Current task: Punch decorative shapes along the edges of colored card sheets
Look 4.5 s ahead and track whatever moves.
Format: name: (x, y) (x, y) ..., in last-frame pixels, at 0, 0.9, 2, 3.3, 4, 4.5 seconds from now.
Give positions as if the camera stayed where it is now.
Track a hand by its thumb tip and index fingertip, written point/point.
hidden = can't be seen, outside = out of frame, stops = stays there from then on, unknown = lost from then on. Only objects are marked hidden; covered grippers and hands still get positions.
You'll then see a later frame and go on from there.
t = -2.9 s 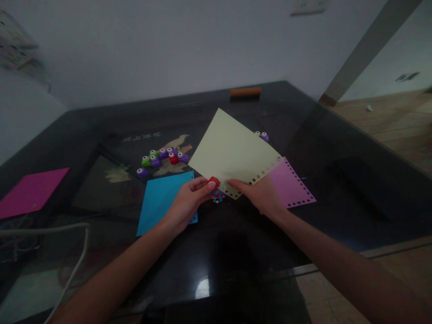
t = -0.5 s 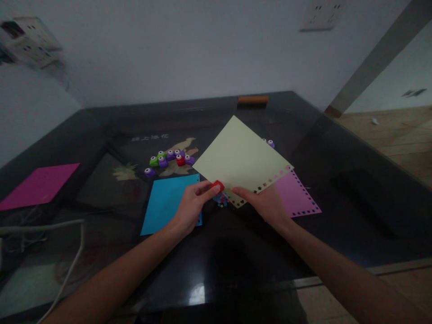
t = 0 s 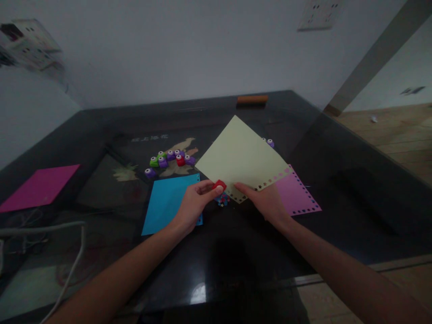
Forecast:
pale yellow card sheet: (240, 161) (247, 156) (250, 153) (251, 152) (293, 150) (307, 158)
red craft punch: (220, 186) (218, 187) (216, 191) (211, 181) (207, 178) (227, 166)
left hand: (224, 187)/(224, 185) (224, 191)/(222, 182) (215, 200)/(222, 184) (215, 183)/(219, 176) (212, 178)/(211, 176) (231, 169)/(231, 166)
right hand: (235, 182)/(237, 166) (240, 178)/(243, 163) (243, 176)/(245, 160) (248, 171)/(250, 157) (295, 166)/(295, 160) (317, 168)/(312, 164)

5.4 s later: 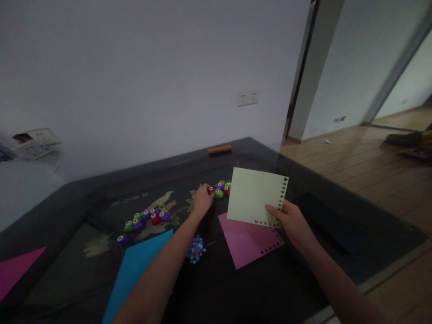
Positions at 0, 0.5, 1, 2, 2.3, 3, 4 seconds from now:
pale yellow card sheet: (257, 196) (257, 196) (248, 204) (245, 217) (247, 222) (247, 228) (246, 231)
left hand: (213, 192)/(212, 190) (215, 193)/(214, 190) (215, 203)/(218, 207) (222, 230)/(221, 231) (221, 242)/(226, 236) (229, 253)/(232, 238) (230, 255)/(233, 239)
right hand: (265, 205)/(264, 201) (265, 206)/(265, 201) (259, 211)/(258, 205) (262, 211)/(263, 208) (262, 214)/(263, 207) (261, 217)/(262, 209) (266, 216)/(265, 212)

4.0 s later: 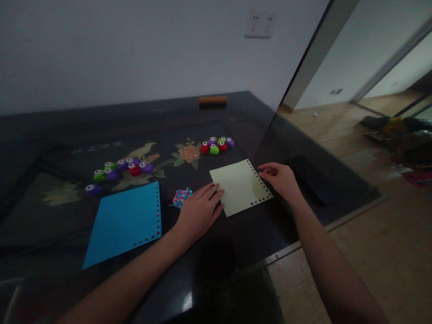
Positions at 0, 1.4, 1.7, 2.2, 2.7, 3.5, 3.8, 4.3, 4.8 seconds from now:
bright blue card sheet: (126, 222) (126, 222) (126, 222) (126, 222) (126, 222) (126, 222) (123, 221) (117, 220) (113, 197)
left hand: (221, 205)/(224, 192) (195, 191)/(203, 182) (116, 193)/(124, 186) (99, 194)/(111, 188) (123, 202)/(127, 190) (134, 209)/(131, 188) (133, 209)/(127, 190) (121, 199)/(117, 183) (100, 190)/(84, 174)
right hand: (259, 173)/(259, 169) (259, 175)/(258, 173) (259, 174)/(258, 172) (255, 163)/(255, 162) (151, 189)/(154, 181) (150, 188)/(149, 188) (149, 191)/(155, 192) (146, 193)/(155, 195) (146, 173)/(158, 177)

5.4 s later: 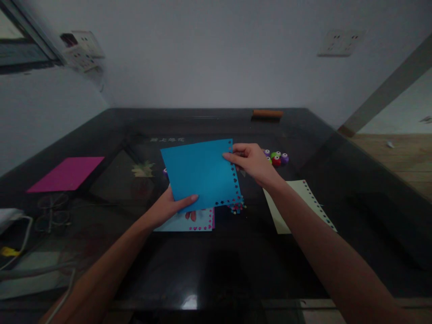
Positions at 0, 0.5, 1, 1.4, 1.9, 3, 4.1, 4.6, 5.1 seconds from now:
bright blue card sheet: (202, 174) (202, 173) (186, 160) (149, 149) (161, 154) (209, 171) (210, 171) (215, 175) (216, 175)
purple craft punch: hidden hidden hidden (206, 164) (211, 165) (249, 193) (242, 199) stops
left hand: (198, 197)/(195, 199) (202, 203)/(199, 213) (193, 188)/(193, 202) (174, 170)/(174, 175) (183, 175)/(184, 177) (227, 197)/(228, 212) (226, 202)/(222, 218) (227, 204)/(221, 220) (228, 204)/(225, 218)
right hand: (223, 155)/(233, 163) (223, 154)/(232, 162) (229, 146)/(226, 156) (204, 167)/(203, 161) (207, 168)/(209, 165) (242, 199)/(243, 188) (242, 202)/(240, 193) stops

